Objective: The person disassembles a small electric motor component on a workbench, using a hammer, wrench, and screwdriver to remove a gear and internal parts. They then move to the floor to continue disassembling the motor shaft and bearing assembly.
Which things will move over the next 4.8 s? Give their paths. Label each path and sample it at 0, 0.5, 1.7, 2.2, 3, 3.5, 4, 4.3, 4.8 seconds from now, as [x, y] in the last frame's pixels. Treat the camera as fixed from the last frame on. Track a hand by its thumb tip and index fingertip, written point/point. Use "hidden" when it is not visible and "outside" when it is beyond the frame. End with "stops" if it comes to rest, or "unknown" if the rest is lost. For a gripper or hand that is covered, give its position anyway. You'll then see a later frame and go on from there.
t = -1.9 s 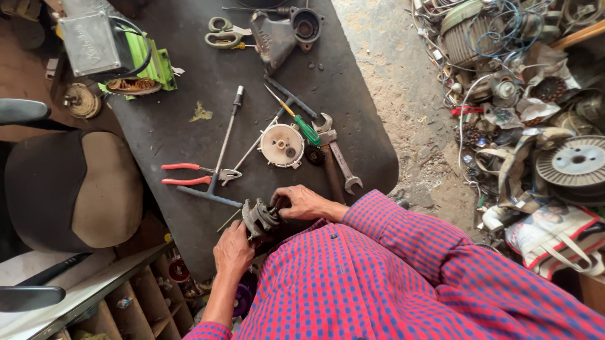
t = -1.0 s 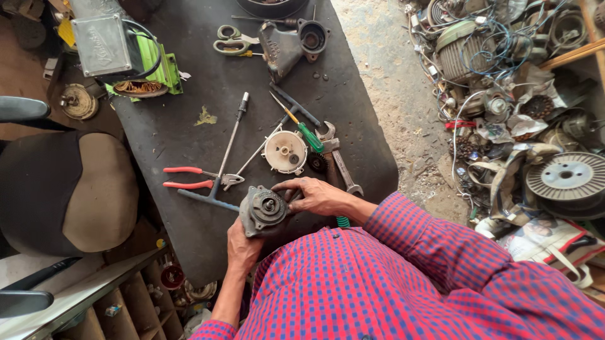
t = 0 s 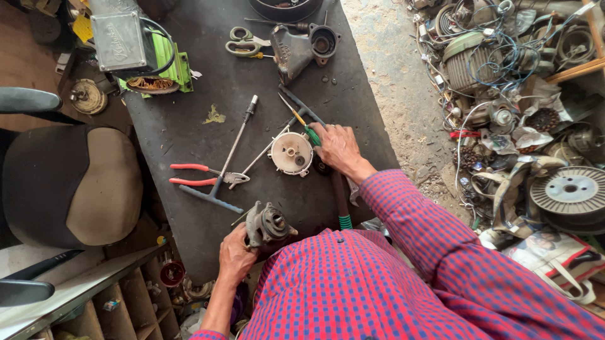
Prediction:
motor rotor assembly with metal end housing: [268, 225] [255, 225] [271, 219] stops
green-handled screwdriver: [304, 126] [323, 182] [335, 225] [332, 217] [330, 205] [329, 227] [329, 215] [330, 214] [330, 220]
left hand: [257, 240]/[257, 223] [252, 245]/[252, 226] [268, 237]/[263, 217] [269, 228]/[260, 213] [268, 235]/[259, 218] [270, 237]/[259, 215] [264, 233]/[251, 199] [265, 239]/[248, 198] [267, 237]/[248, 195]
right hand: [315, 147]/[311, 124] [341, 183]/[337, 170] [354, 230]/[347, 221] [345, 219]/[339, 221] [342, 204]/[338, 208] [340, 232]/[333, 228] [340, 215]/[335, 218] [343, 215]/[337, 214] [342, 224]/[336, 222]

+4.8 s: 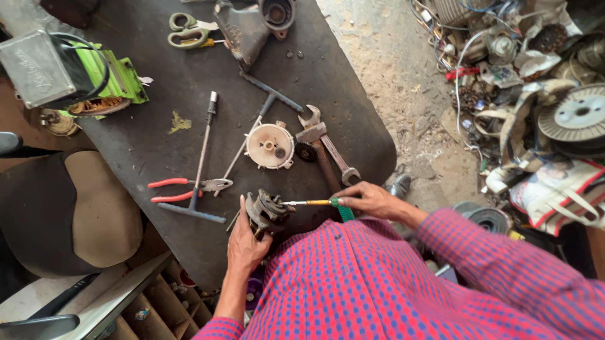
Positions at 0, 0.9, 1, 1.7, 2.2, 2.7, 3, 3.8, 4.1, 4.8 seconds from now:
motor rotor assembly with metal end housing: [267, 212] [268, 211] [268, 212] [270, 211] [271, 209] [274, 205] [275, 203] [277, 196] [278, 198] [282, 201]
green-handled screwdriver: [328, 202] [329, 202] [328, 209] [328, 212] [314, 215] [312, 210] [313, 214] [265, 186] stops
white plastic motor fan: [269, 145] [269, 145] [269, 145] [269, 145] [269, 145] [269, 145] [269, 145] [269, 145] [270, 142] [277, 102]
left hand: [268, 231]/[239, 195] [267, 232]/[241, 196] [266, 234]/[241, 198] [270, 229]/[243, 192] [272, 230]/[246, 195] [273, 225]/[246, 191] [275, 220]/[247, 188] [275, 212]/[249, 180] [276, 213]/[252, 181] [278, 217]/[254, 183]
right hand: [341, 204]/[335, 201] [339, 201]/[337, 205] [339, 210]/[334, 213] [342, 212]/[341, 210] [331, 218]/[331, 206] [329, 210]/[327, 199] [332, 207]/[331, 194] [292, 153]/[279, 135] [288, 150]/[273, 135] [292, 111]/[276, 96]

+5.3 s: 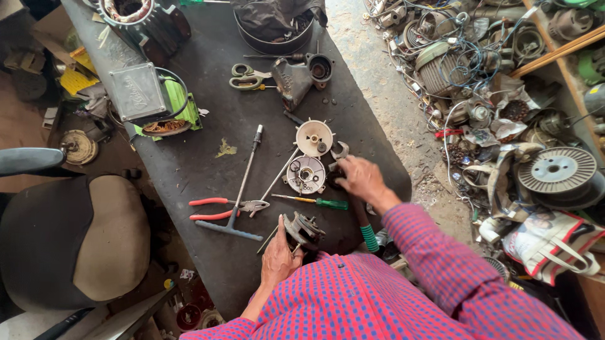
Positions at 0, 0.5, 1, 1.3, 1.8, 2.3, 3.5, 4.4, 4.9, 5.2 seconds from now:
motor rotor assembly with metal end housing: [303, 231] [301, 232] [300, 231] [299, 231] [298, 230] [297, 228] hidden [290, 226] [286, 227] [283, 227]
small dark gear: [337, 178] [313, 184] [305, 180] stops
left hand: [296, 250]/[277, 216] [296, 251]/[276, 215] [296, 250]/[276, 215] [295, 249]/[275, 214] [294, 248]/[273, 213] [289, 242]/[271, 210] [297, 217]/[273, 180] [287, 237]/[268, 202] [285, 235]/[265, 196] [281, 237]/[262, 200]
right hand: [335, 178]/[339, 163] [317, 183]/[321, 173] [317, 181]/[311, 167] [315, 175]/[308, 163] [313, 218]/[307, 212] [312, 216]/[305, 209] [311, 214]/[308, 208] [294, 210]/[300, 206] [286, 210]/[293, 211] [287, 208]/[298, 211]

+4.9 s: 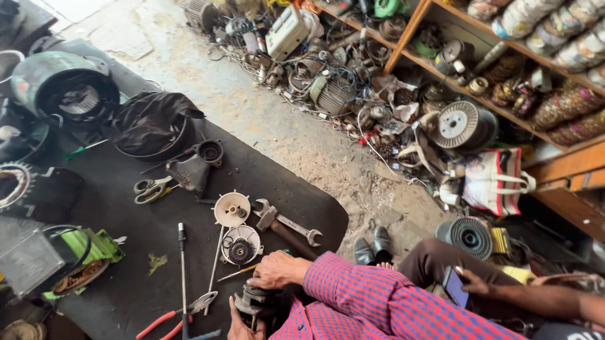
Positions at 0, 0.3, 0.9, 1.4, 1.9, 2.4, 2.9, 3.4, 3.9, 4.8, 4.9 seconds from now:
motor rotor assembly with metal end housing: [257, 302] [256, 303] [257, 303] [258, 299] [262, 299] [262, 296] [261, 299] [261, 298] [260, 296] [248, 283] [255, 266]
left hand: [262, 310]/[225, 283] [261, 314]/[226, 288] [263, 316]/[226, 289] [263, 318]/[230, 293] [266, 314]/[230, 293] [265, 312]/[229, 292] [265, 311]/[229, 291] [264, 312]/[229, 290] [266, 313]/[228, 291] [248, 292]/[243, 272] [254, 280]/[246, 255]
right hand: [248, 285]/[259, 282] [248, 283]/[263, 280] [249, 284]/[262, 283] [250, 279]/[268, 275] [254, 279]/[259, 276] [257, 274]/[248, 273] [262, 283]/[251, 279] [261, 278]/[252, 273] [321, 256]/[316, 251] [345, 249]/[339, 231] [360, 240]/[353, 223]

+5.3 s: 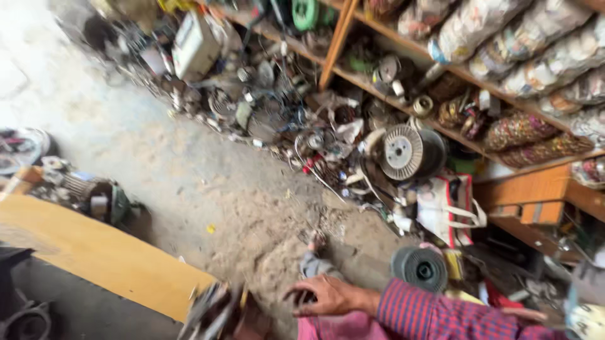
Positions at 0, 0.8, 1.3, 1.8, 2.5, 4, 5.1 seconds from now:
motor rotor assembly with metal end housing: [222, 316] [351, 202] [416, 196] [409, 185] [345, 203] [310, 199] [310, 195]
left hand: [227, 316]/[223, 289] [342, 208]/[350, 216] [355, 260]/[350, 240] [431, 301]/[417, 280] [335, 305]/[327, 299] [317, 197]/[304, 182] [297, 204]/[287, 201]
right hand: [299, 317]/[290, 298] [366, 217]/[363, 214] [422, 198]/[422, 184] [416, 184]/[408, 171] [353, 204]/[349, 197] [313, 203]/[308, 199] [310, 193]/[307, 189]

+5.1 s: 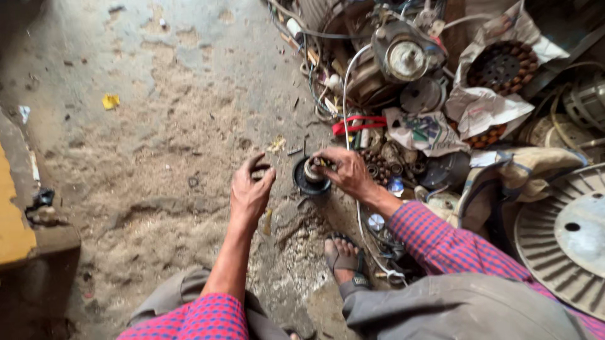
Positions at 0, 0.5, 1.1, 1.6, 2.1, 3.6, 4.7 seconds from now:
motor rotor assembly with metal end housing: [313, 174] [311, 171] [310, 169] [305, 170] [304, 170] [313, 183] [303, 224]
left hand: [275, 168]/[264, 151] [273, 166]/[263, 150] [268, 167]/[259, 152] [262, 169]/[254, 155] [268, 170]/[260, 156] [309, 188]/[288, 187] [274, 242]/[275, 208]
right hand: [315, 169]/[314, 160] [322, 172]/[319, 162] [320, 163]/[317, 155] [311, 163]/[307, 155] [308, 164]/[305, 155] [317, 218]/[313, 209] [318, 205]/[316, 203]

